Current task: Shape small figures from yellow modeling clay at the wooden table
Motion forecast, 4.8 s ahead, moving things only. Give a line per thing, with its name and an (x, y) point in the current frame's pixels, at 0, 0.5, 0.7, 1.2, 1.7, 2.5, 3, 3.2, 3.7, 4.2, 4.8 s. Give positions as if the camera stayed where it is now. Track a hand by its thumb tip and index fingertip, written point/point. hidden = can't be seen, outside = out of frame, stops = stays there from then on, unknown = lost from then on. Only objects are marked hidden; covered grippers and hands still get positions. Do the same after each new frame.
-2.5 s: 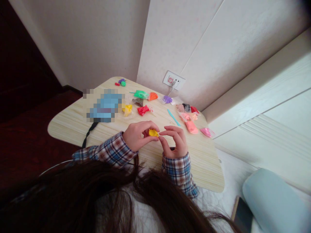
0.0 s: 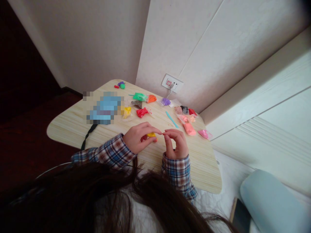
left hand: (156, 137)/(160, 135) (152, 140)/(156, 134) (152, 140)/(154, 136) (155, 137)/(155, 134) (155, 136)/(157, 133) (156, 136)/(156, 133) (156, 137)/(156, 134) (154, 136)/(154, 132) (153, 135)/(153, 131) (153, 135)/(153, 132) (156, 138)/(157, 135)
right hand: (167, 136)/(164, 136) (165, 137)/(164, 137) (164, 137)/(164, 139) (167, 137)/(167, 138) (165, 138)/(166, 138) (166, 138)/(166, 136) (168, 138)/(166, 135) (167, 137)/(164, 136) (154, 156)/(155, 156) (153, 154)/(153, 155) (166, 141)/(166, 139)

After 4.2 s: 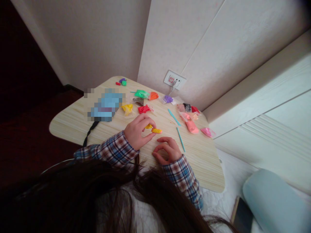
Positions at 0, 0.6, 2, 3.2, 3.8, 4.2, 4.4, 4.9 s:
yellow clay figure: (154, 129) (157, 133) (159, 136) (159, 136) (159, 136) (157, 135) stops
left hand: (155, 132)/(155, 129) (158, 136)/(159, 133) (160, 138)/(161, 135) (159, 138)/(161, 135) (160, 138)/(162, 135) (160, 139)/(161, 136) (160, 140)/(161, 136) (162, 141)/(161, 137)
right hand: (154, 152)/(155, 153) (168, 138)/(168, 137) (170, 140)/(170, 137) (169, 140)/(168, 138) (164, 141)/(166, 137) (164, 140)/(164, 137) (162, 139)/(162, 137) (162, 138)/(162, 137)

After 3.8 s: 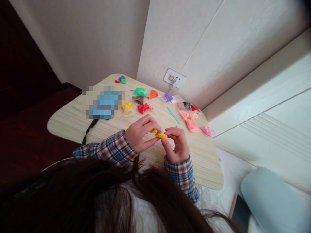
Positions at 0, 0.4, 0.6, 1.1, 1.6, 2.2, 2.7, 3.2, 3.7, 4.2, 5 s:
right hand: (163, 139)/(165, 135) (163, 138)/(164, 135) (162, 137)/(161, 135) (161, 137)/(161, 135) (163, 137)/(163, 135) (164, 137)/(164, 136) (170, 136)/(166, 133) (167, 136)/(166, 135) (161, 136)/(161, 137) (168, 135)/(167, 135) (173, 136)/(170, 135)

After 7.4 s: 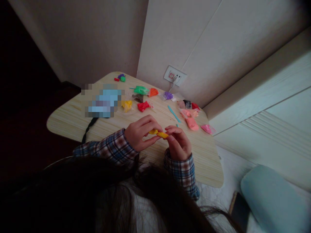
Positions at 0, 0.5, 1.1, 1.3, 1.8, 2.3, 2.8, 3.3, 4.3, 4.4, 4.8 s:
right hand: (168, 137)/(168, 134) (166, 136)/(166, 133) (162, 136)/(162, 134) stops

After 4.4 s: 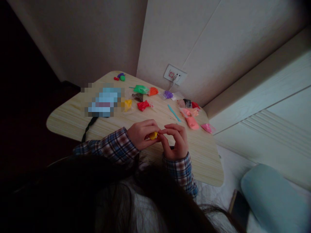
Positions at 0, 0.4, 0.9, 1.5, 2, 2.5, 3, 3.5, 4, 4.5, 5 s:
yellow clay figure: (154, 135) (155, 136) (157, 132) stops
left hand: (163, 139)/(160, 136) (162, 140)/(160, 136) (161, 135)/(160, 130) stops
right hand: (162, 136)/(161, 133) (163, 136)/(161, 135) (175, 134)/(171, 131) (170, 135)/(168, 132) (175, 133)/(165, 135) (179, 133)/(172, 137) (170, 133)/(168, 131) (172, 134)/(167, 137) (172, 133)/(166, 133) (169, 134)/(164, 138) (167, 134)/(164, 143)

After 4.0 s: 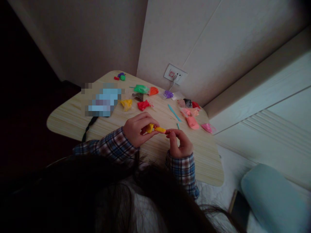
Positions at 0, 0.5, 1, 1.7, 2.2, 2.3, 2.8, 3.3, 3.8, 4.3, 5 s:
yellow clay figure: (156, 129) (156, 129) (157, 130) (157, 131) (157, 131) (157, 131) (157, 131) (157, 132) (154, 134) (153, 136) (154, 133)
right hand: (172, 133)/(166, 133) (169, 134)/(164, 138) (167, 134)/(164, 142) (168, 133)/(165, 143) (170, 134)/(166, 144) (169, 134)/(165, 144) (172, 133)/(166, 143) (169, 134)/(168, 135) (162, 134)/(160, 133) (157, 133)/(158, 133) (162, 132)/(162, 132)

